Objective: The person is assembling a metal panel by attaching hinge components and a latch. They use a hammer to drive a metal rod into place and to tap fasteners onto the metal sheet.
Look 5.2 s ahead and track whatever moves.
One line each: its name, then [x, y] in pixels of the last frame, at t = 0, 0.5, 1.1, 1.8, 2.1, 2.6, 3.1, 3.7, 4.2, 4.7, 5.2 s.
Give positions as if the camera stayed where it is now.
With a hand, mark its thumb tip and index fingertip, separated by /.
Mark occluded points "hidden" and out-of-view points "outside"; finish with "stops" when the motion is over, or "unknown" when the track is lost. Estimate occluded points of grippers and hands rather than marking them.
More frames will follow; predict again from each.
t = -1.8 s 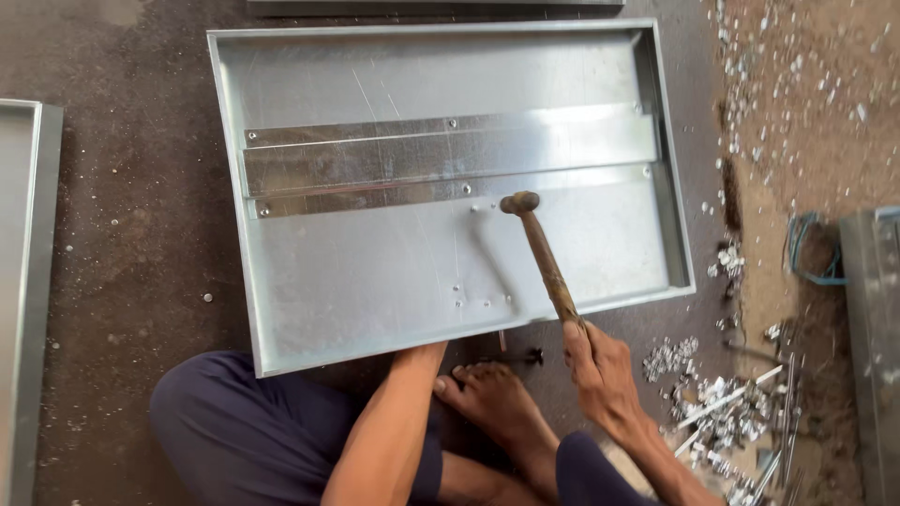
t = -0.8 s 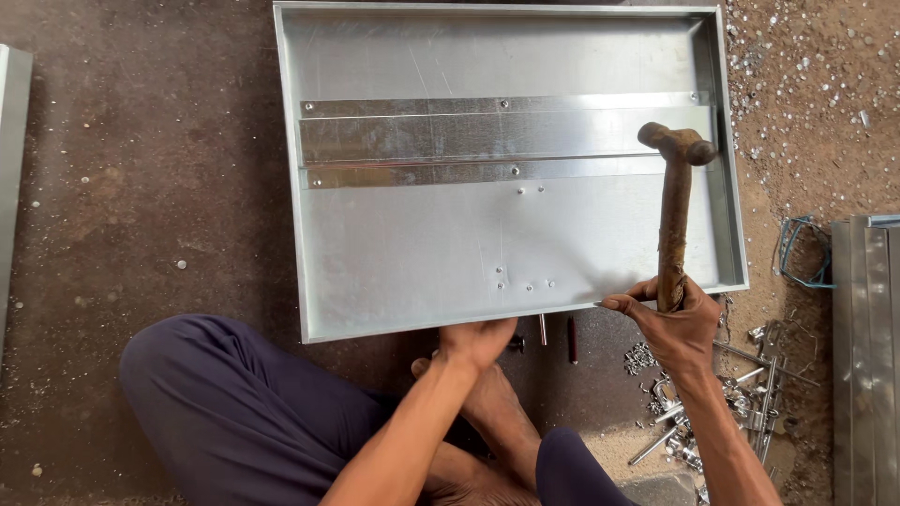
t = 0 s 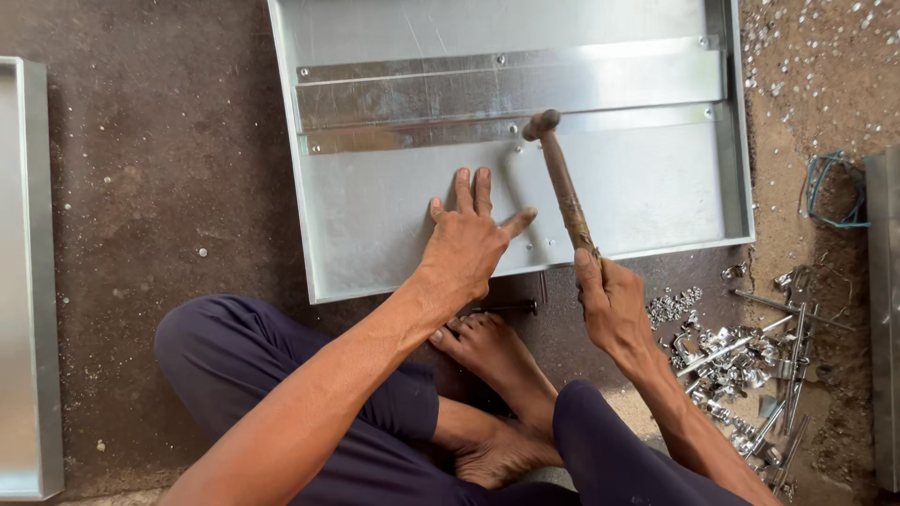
metal tray panel with riveted strip and latch: [513, 126] [513, 126] [524, 117] outside outside outside outside hidden hidden hidden hidden
wooden-handled hammer: [568, 200] [705, 214] [646, 336] [637, 307] stops
rectangular steel block: hidden hidden hidden [641, 185] [641, 185] [641, 185] [641, 185] [578, 47] [532, 192] [491, 225] [491, 225]
left hand: [474, 264]/[533, 211] [475, 269]/[538, 214] [476, 259]/[504, 225] outside outside outside [761, 217]/[775, 193] [589, 94]/[544, 14] [493, 235]/[524, 165] [458, 135]/[405, 93] [420, 152]/[415, 137]
right hand: [599, 260]/[595, 295] [675, 310]/[644, 322] [641, 384]/[644, 397] outside outside outside outside [824, 219]/[826, 194] outside [495, 267]/[491, 230] [479, 332]/[473, 308]

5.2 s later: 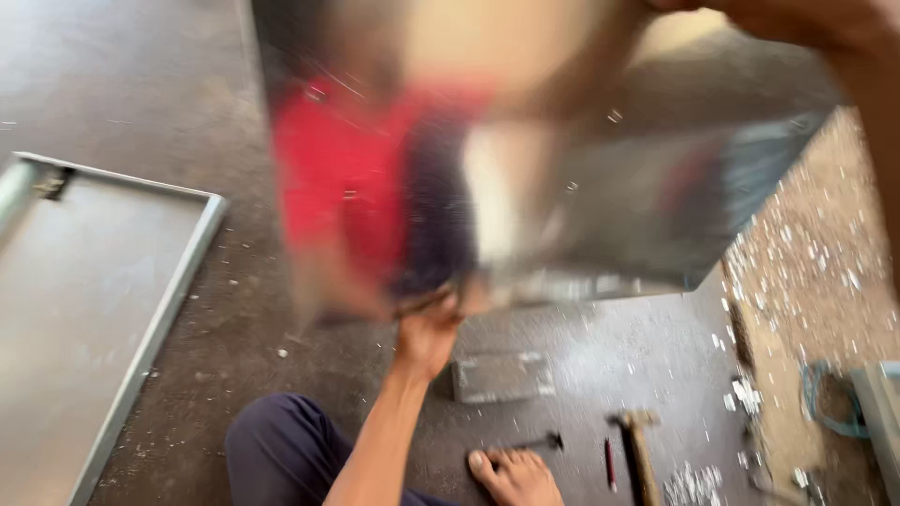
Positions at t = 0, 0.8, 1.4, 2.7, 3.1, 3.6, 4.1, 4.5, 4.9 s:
wooden-handled hammer: [638, 461] [638, 461] [638, 461] [638, 461] [638, 461] [638, 461] [672, 429] [699, 485] [714, 490]
shiny metal panel with scribed center line: [527, 155] [508, 253] [487, 282] [514, 266] stops
rectangular steel block: [502, 377] [480, 366] hidden hidden hidden hidden hidden hidden hidden
thin metal punch with dark head: [536, 441] [536, 441] [536, 441] hidden hidden [601, 421] [608, 421] [633, 463] outside
left hand: [444, 302]/[442, 291] [441, 288]/[463, 296] [423, 367]/[418, 361] [586, 426]/[586, 400] [624, 434]/[619, 398] [678, 477]/[666, 473] [651, 428]/[654, 415] [644, 437]/[648, 430] [668, 404]/[675, 394]
right hand: [480, 477]/[476, 451] [478, 409]/[495, 340] [615, 384]/[616, 381] [741, 416]/[733, 396] [771, 485]/[774, 465] outside [671, 454]/[686, 439] outside outside

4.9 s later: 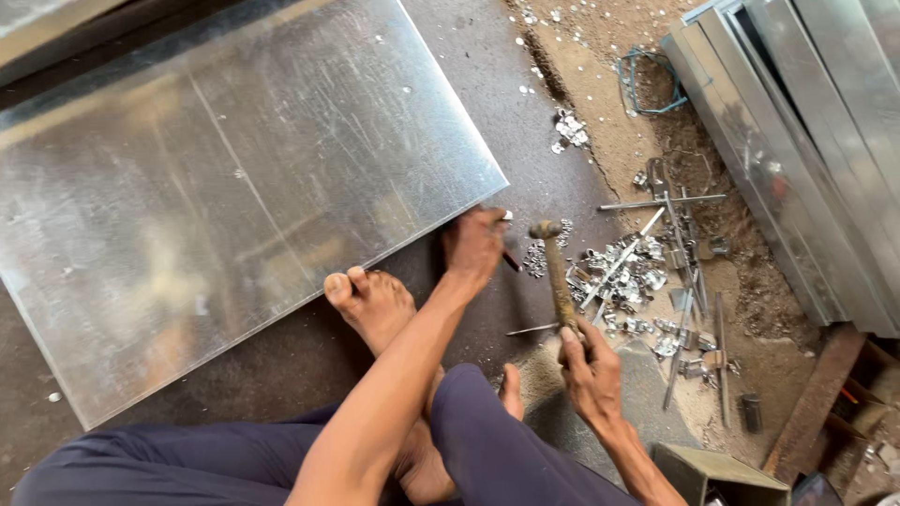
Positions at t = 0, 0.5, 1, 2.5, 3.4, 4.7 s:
wooden-handled hammer: [560, 288] [561, 273] [573, 273] [558, 289] stops
thin metal punch with dark head: [534, 329] [534, 316] [592, 340] [538, 341] stops
steel latch rod with hasp: [662, 202] [662, 202] [662, 202] [662, 219] [279, 231] [176, 299]
small steel rod guide bracket: hidden hidden hidden [296, 211] [170, 193] [252, 210]
small steel rod guide bracket: hidden hidden hidden hidden [203, 247] [315, 334]
small steel latch staple: hidden hidden [489, 271] [304, 225] [239, 214] hidden
left hand: [507, 222]/[512, 208] [497, 220]/[494, 211] [507, 271]/[503, 259] [303, 242]/[291, 199] [197, 238]/[203, 208] [229, 218]/[239, 197]
right hand: [568, 334]/[564, 318] [571, 314]/[565, 302] [593, 302]/[602, 295] [682, 227]/[685, 215] [369, 254]/[367, 249] [318, 289]/[322, 300]

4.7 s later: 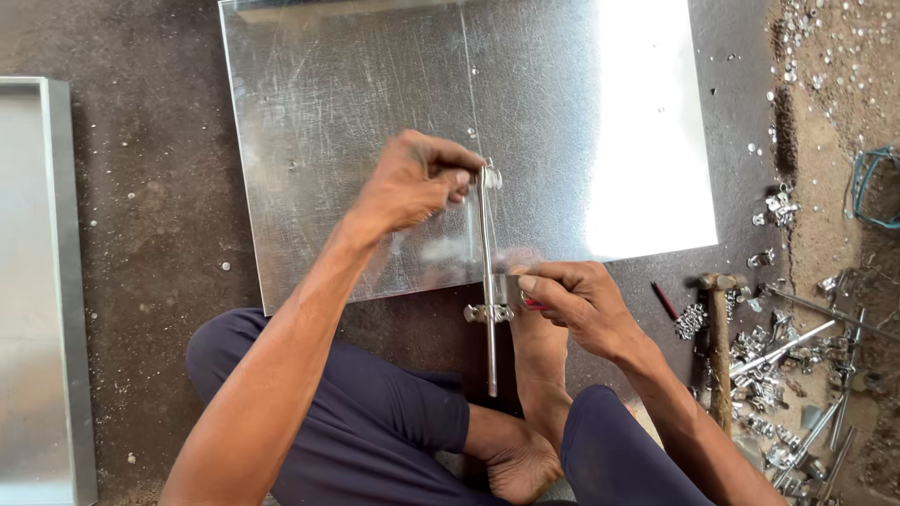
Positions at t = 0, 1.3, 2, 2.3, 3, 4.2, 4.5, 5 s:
short red pencil: [664, 301] hidden hidden hidden [668, 303] [523, 271] [509, 267] [484, 265]
steel latch rod with hasp: [491, 274] [485, 242] [481, 238] [483, 240] [484, 236] stops
small steel rod guide bracket: [488, 177] [479, 211] [479, 211] [483, 207] [472, 162] [468, 166] stops
small steel rod guide bracket: [488, 313] [481, 266] stops
left hand: [471, 179]/[485, 161] [457, 287]/[456, 266] [460, 255]/[458, 247] [484, 202]/[461, 185] [480, 235]/[460, 134] [483, 257]/[469, 142] [481, 257]/[471, 148] [478, 253]/[467, 149]
right hand: [527, 280]/[517, 289] [525, 250]/[512, 234] [529, 267]/[506, 233] [531, 268]/[505, 233] [688, 336]/[695, 324] [515, 279]/[516, 264] [499, 277]/[497, 260] [474, 276]/[471, 260]

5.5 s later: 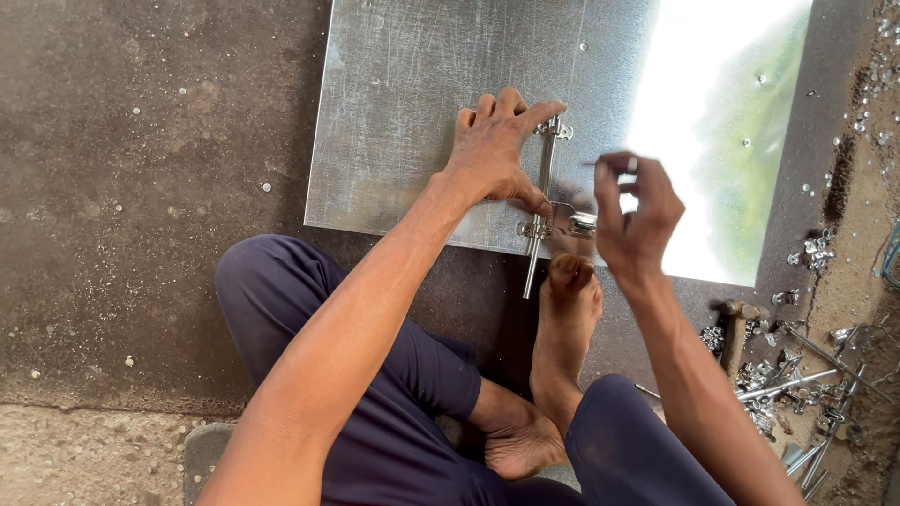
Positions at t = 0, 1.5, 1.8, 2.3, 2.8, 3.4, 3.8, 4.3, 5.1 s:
short red pencil: [612, 164] [565, 122] [648, 164] [628, 211] [640, 258] [610, 246] [620, 227] [623, 298] [640, 308]
steel latch rod with hasp: [541, 207] [544, 210] [543, 209] [542, 204] [547, 211] [548, 208] [548, 208] [540, 228] [496, 299]
small steel rod guide bracket: [554, 129] [554, 126] [555, 130] [565, 128] [565, 128] [565, 128] [565, 128] [578, 125] [551, 290]
small steel latch staple: hidden hidden hidden [582, 223] [593, 231] [588, 223] [590, 223] [656, 304] [656, 304]
left hand: [546, 224]/[562, 110] [546, 220]/[554, 106] [547, 221]/[554, 108] [550, 196]/[538, 141] [571, 232]/[574, 201] [580, 244]/[581, 219] [575, 238]/[583, 219] [554, 180]/[572, 120] [442, 233]/[447, 237]
right hand: [600, 167]/[603, 159] [559, 128]/[558, 116] [637, 169]/[627, 171] [618, 214]/[600, 217] [632, 255]/[635, 244] [604, 248]/[609, 234] [606, 230]/[611, 216] [624, 289]/[637, 279] [713, 273]/[695, 276]

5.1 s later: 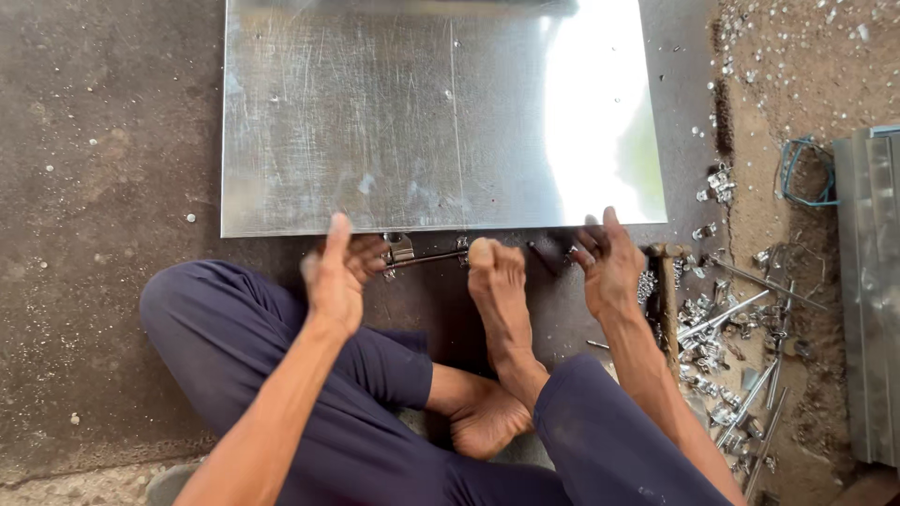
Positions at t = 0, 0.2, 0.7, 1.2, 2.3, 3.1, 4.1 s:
wooden-handled hammer: [668, 309] [668, 309] [668, 309] [668, 309] [668, 309] [668, 309] [655, 281]
shiny metal panel with scribed center line: [439, 110] [455, 99] [455, 101] [461, 107] [464, 95] stops
thin metal punch with dark head: [599, 344] [599, 344] [599, 344] [599, 344] hidden hidden [571, 280]
left hand: [360, 223]/[370, 232] [341, 186]/[357, 202] [359, 210]/[372, 224] [364, 230]/[373, 233] [570, 276]/[572, 274] [561, 269]/[559, 262] [583, 269]/[590, 263]
right hand: [610, 220]/[599, 228] [663, 182]/[654, 204] [644, 205]/[637, 221] [618, 231]/[616, 237] [607, 331]/[623, 304] [617, 231]/[614, 260] [633, 278]/[658, 262]

